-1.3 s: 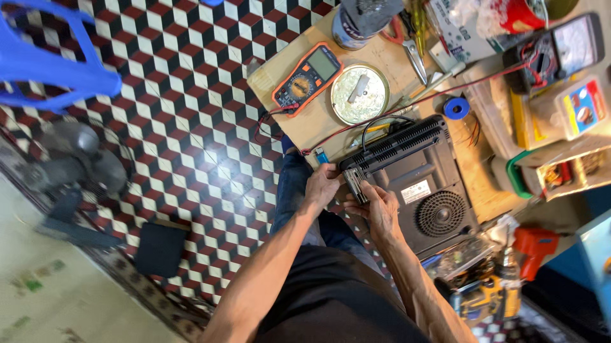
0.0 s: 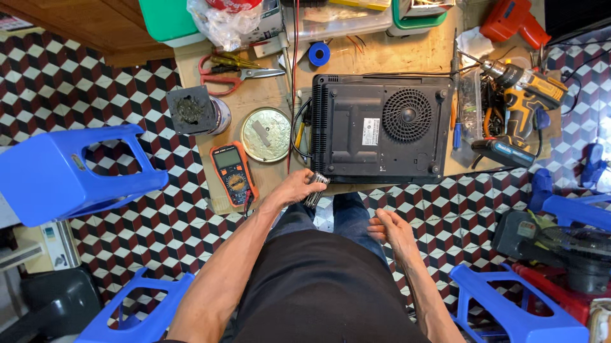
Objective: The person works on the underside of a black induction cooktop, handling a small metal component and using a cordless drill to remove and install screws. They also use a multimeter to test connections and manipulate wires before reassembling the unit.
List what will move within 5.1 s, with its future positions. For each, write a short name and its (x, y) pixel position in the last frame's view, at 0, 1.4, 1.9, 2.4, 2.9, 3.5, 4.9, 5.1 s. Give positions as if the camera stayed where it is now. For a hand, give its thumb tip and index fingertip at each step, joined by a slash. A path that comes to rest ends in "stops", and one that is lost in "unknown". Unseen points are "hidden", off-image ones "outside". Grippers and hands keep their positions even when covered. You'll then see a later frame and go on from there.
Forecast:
folding hex key multi-tool: (316, 188) (323, 190) (316, 180) (317, 174) (326, 169) (323, 173) (333, 185) (332, 187)
left hand: (325, 185)/(318, 180) (327, 181)/(319, 180) (320, 178)/(312, 176) (317, 185)/(317, 171) (323, 174)/(329, 147) (327, 194)/(314, 177) (323, 183)/(319, 173) (324, 182)/(322, 173)
right hand: (380, 210)/(374, 213) (341, 200)/(341, 196) (347, 208)/(349, 205) (364, 206)/(363, 204) (339, 183)/(346, 159) (323, 160)/(332, 155) (349, 185)/(345, 193) (346, 188)/(341, 199)

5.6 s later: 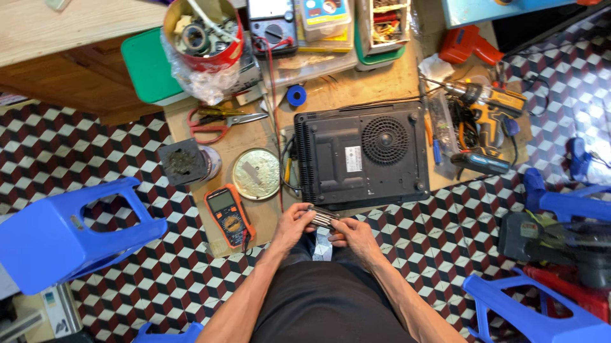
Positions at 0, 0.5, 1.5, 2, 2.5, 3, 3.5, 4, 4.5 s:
folding hex key multi-tool: (323, 219) (376, 210) (550, 114) (556, 129) (593, 95) (545, 115) (533, 128) (505, 143) (463, 158)
left hand: (313, 211)/(313, 205) (357, 199)/(360, 194) (537, 55)/(531, 53) outside (508, 45)/(496, 51) (476, 109)/(473, 111) (482, 111)/(479, 115) (462, 127)/(459, 136) (421, 136)/(423, 143)
right hand: (336, 221)/(332, 225) (370, 215)/(364, 215) (558, 113)/(534, 115) (578, 114)/(543, 121) (610, 76)/(573, 93) (542, 110)/(518, 109) (529, 129)/(512, 121) (501, 150)/(487, 137) (459, 147)/(448, 151)

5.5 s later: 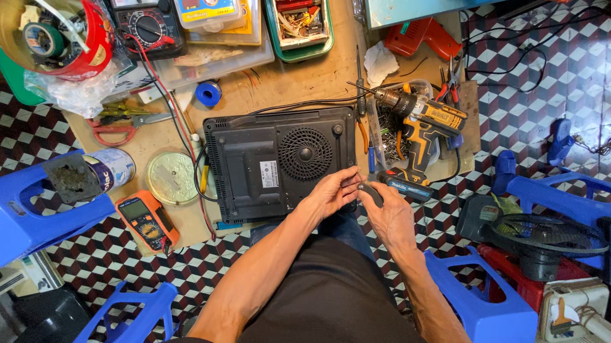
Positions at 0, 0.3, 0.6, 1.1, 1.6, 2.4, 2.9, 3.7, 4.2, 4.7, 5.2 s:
folding hex key multi-tool: (371, 193) (365, 187) (363, 181) (361, 173) (361, 182) (365, 175) (359, 176) (355, 181) (354, 177) (348, 183) (351, 179)
left hand: (355, 167)/(358, 173) (352, 169)/(358, 165) (356, 169)/(361, 164) (355, 169)/(362, 164) (353, 167)/(363, 173) (349, 172)/(359, 183) (354, 166)/(361, 172) (338, 179)/(343, 170) (349, 173)/(346, 172) (340, 177)/(343, 173) (340, 174)/(344, 170)
right hand: (362, 193)/(368, 182) (357, 184)/(364, 178) (354, 177)/(362, 175) (352, 167)/(362, 174) (358, 158)/(359, 181) (360, 176)/(371, 169) (354, 189)/(355, 166) (343, 191)/(361, 163) (357, 172)/(364, 191) (344, 190)/(363, 183) (341, 182)/(365, 191)

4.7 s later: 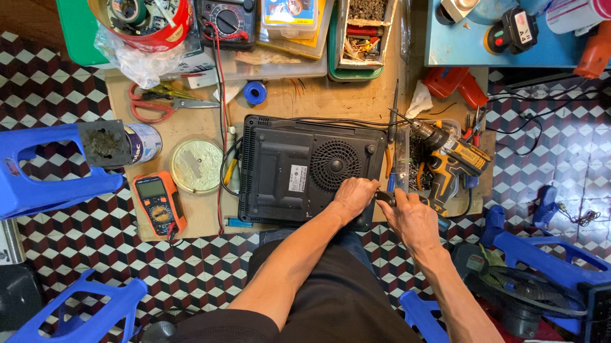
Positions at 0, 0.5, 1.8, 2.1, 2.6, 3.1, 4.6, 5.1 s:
left hand: (369, 193)/(373, 189) (370, 189)/(374, 186) (384, 203)/(386, 181) (377, 200)/(388, 184) (377, 205)/(389, 179) (380, 207)/(382, 171) (369, 203)/(381, 171) (377, 202)/(384, 184)
right hand: (380, 203)/(399, 199) (377, 195)/(398, 208) (389, 189)/(393, 195) (383, 203)/(395, 192) (384, 196)/(405, 196) (386, 182)/(393, 205) (376, 190)/(392, 191) (389, 192)/(396, 190)

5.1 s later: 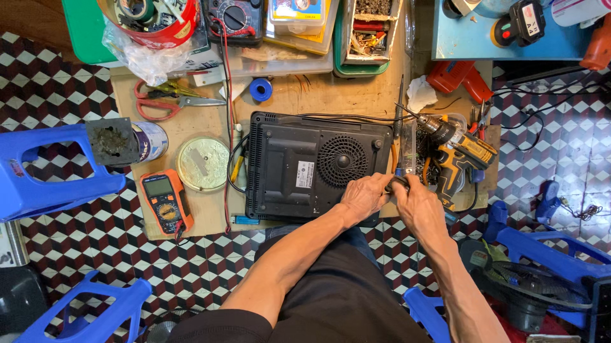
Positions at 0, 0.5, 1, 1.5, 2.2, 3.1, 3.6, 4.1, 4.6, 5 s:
folding hex key multi-tool: (398, 182) (403, 190) (402, 193) (401, 195) (400, 194) (497, 176) (534, 152) (535, 143) (554, 147) (519, 149)
left hand: (386, 196)/(393, 178) (350, 189)/(355, 146) (353, 191)/(353, 147) (349, 194)/(352, 151) (349, 194)/(350, 153) (460, 96)/(461, 79) (504, 33)/outside (514, 28)/(527, 12) (512, 37)/(504, 33) (450, 124)/(437, 108)
right hand: (399, 185)/(406, 184) (402, 200)/(407, 180) (399, 201)/(414, 192) (395, 200)/(413, 193) (393, 198)/(413, 199) (499, 182)/(492, 173) (540, 158)/(521, 152) (544, 150)/(521, 144) (561, 154)/(538, 146) (526, 161)/(509, 143)

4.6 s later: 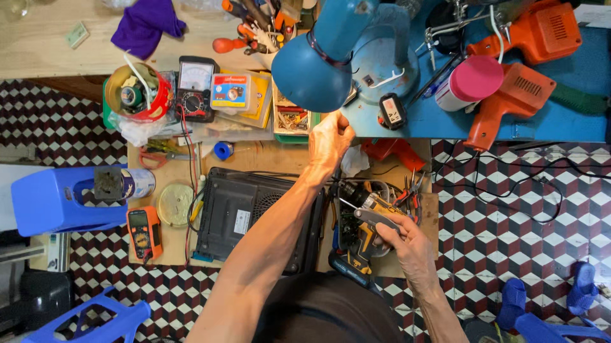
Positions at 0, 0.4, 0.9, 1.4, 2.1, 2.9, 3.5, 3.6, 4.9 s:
folding hex key multi-tool: (378, 221) (358, 217) (266, 210) (222, 178) (222, 175) (235, 217) (241, 221) stops
left hand: (350, 128)/(342, 125) (272, 194)/(270, 180) (172, 212)/(175, 203) (138, 225)/(144, 226) (141, 217)/(148, 218) (170, 208)/(182, 208) (193, 227)/(197, 227) (193, 227)/(197, 229) (275, 249)/(280, 244)
right hand: (382, 228)/(381, 218) (348, 230)/(349, 213) (211, 220)/(229, 206) (158, 184)/(178, 173) (160, 182)/(180, 176) (175, 219)/(194, 211) (214, 241)/(219, 222) (216, 248)/(223, 231) (404, 229)/(412, 221)

